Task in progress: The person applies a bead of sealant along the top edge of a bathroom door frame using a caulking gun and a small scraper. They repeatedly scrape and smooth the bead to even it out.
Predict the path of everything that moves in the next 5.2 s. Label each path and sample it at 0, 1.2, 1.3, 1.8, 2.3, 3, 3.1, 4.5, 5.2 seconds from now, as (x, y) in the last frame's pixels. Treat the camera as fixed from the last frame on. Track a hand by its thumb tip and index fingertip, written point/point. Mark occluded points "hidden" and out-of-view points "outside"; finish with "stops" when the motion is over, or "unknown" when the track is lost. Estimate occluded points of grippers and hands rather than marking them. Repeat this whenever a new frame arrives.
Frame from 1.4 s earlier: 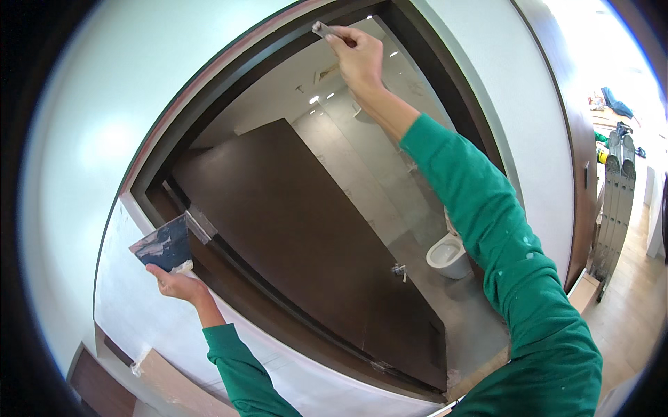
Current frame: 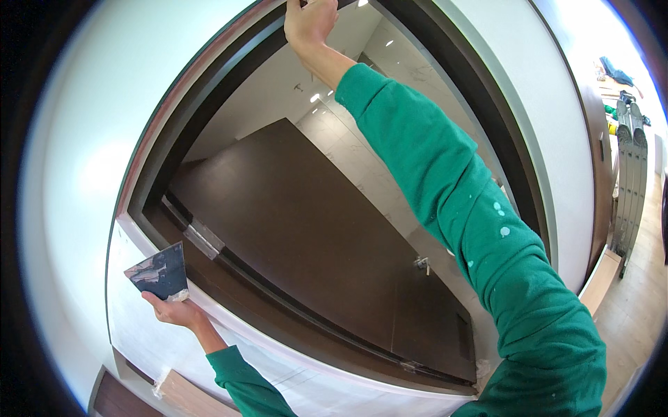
right hand: outside (288, 9)/(290, 2) outside (280, 6)/(284, 0) (222, 59)/(223, 51) outside outside (231, 39)/(231, 27) (287, 6)/outside

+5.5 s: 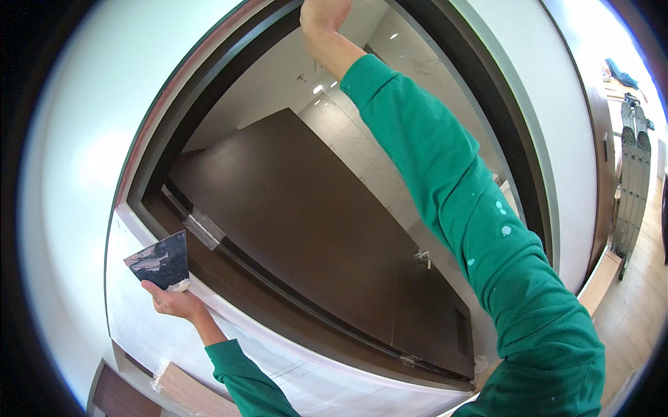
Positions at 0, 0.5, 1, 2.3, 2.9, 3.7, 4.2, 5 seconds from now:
wide blue steel putty scraper: (162, 262) (163, 261) (162, 260) (458, 346) (470, 340) (477, 338) (460, 328) (470, 335)
small narrow scraper blade: hidden hidden (235, 26) (452, 308) (464, 248) hidden hidden hidden
left hand: (143, 283)/(157, 270) (143, 282)/(157, 269) (143, 282)/(155, 268) (415, 325)/(442, 316) (427, 324)/(453, 313) (435, 323)/(464, 308) (411, 326)/(435, 313) (423, 332)/(444, 315)
right hand: outside outside (236, 37)/(233, 30) (472, 305)/(454, 313) (482, 258)/(466, 250) (503, 317)/(465, 294) (491, 295)/(476, 220) (467, 311)/(465, 230)

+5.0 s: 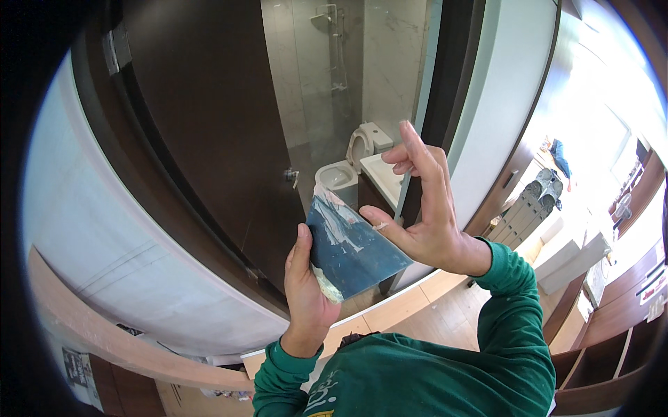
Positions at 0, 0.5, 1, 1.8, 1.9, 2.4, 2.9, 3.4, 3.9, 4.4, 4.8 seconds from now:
wide blue steel putty scraper: (350, 248) (353, 250) (355, 245) (348, 257) (348, 257) (336, 249) (309, 222) (343, 229) (345, 231) (221, 163) hidden
small narrow scraper blade: hidden hidden hidden (348, 207) (348, 207) (381, 182) (362, 217) (364, 215) (361, 208) (397, 83) outside
left hand: (300, 229)/(326, 218) (309, 225)/(336, 218) (320, 221)/(343, 217) (300, 232)/(330, 229) (300, 232)/(330, 230) (288, 231)/(313, 215) (270, 234)/(292, 227) (325, 231)/(330, 231) (332, 235)/(335, 229) (194, 168)/(201, 179) unknown
right hand: (362, 215)/(405, 123) (364, 210)/(383, 187) (361, 224)/(357, 294) (359, 209)/(346, 201) (359, 209)/(345, 201) (390, 188)/(387, 180) (375, 224)/(372, 226) (376, 219)/(372, 222) (373, 213)/(370, 216) (412, 97)/(398, 85) outside

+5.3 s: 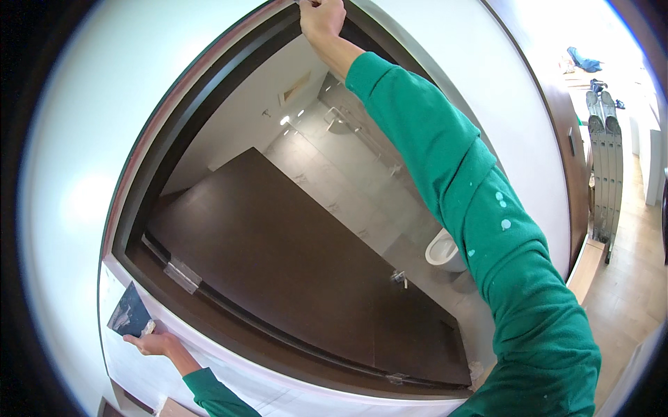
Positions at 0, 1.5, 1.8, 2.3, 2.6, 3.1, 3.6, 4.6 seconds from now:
right hand: (302, 0)/outside (292, 6)/outside outside (273, 10)/(274, 3) (250, 25)/(251, 15) (281, 13)/(280, 7) (295, 1)/outside outside

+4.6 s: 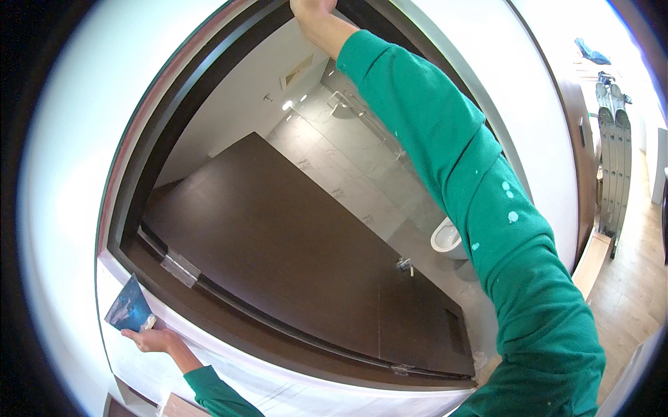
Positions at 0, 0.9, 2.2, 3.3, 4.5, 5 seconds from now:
wide blue steel putty scraper: (129, 308) (128, 307) (437, 358) (436, 359) (430, 331) (434, 335)
small narrow scraper blade: hidden hidden (426, 339) (424, 302) (448, 328) (458, 320)
left hand: (121, 330)/(132, 321) (121, 330)/(130, 321) (384, 340)/(414, 328) (394, 350)/(421, 338) (413, 353)/(430, 338) (417, 354)/(433, 340)
right hand: outside outside (449, 329)/(424, 342) (446, 302)/(426, 295) (453, 329)/(457, 330) (464, 323)/(466, 324)

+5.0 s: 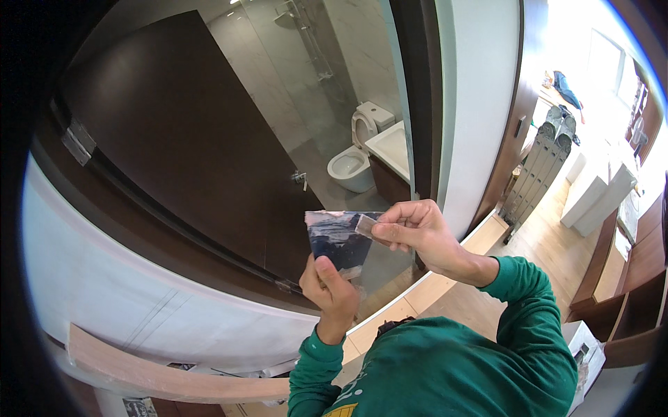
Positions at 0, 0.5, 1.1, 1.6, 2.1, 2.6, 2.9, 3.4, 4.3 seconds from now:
wide blue steel putty scraper: (338, 239) (356, 238) (364, 245) (357, 282) (313, 247) (312, 226) (307, 219) (61, 228) hidden
small narrow scraper blade: (366, 226) (368, 219) (372, 212) (356, 234) (360, 203) (335, 236) (336, 223) outside hidden
left hand: (319, 256)/(334, 246) (341, 248)/(349, 249) (349, 255)/(352, 247) (315, 249)/(345, 248) (292, 267)/(304, 249) (317, 264)/(305, 224) (312, 241)/(300, 212) (57, 274)/(64, 252) unknown
right hand: (374, 230)/(374, 233) (374, 220)/(374, 224) (381, 213)/(379, 220) (374, 237)/(368, 234) (374, 208)/(369, 201) (348, 232)/(341, 241) (350, 218)/(346, 226) outside unknown

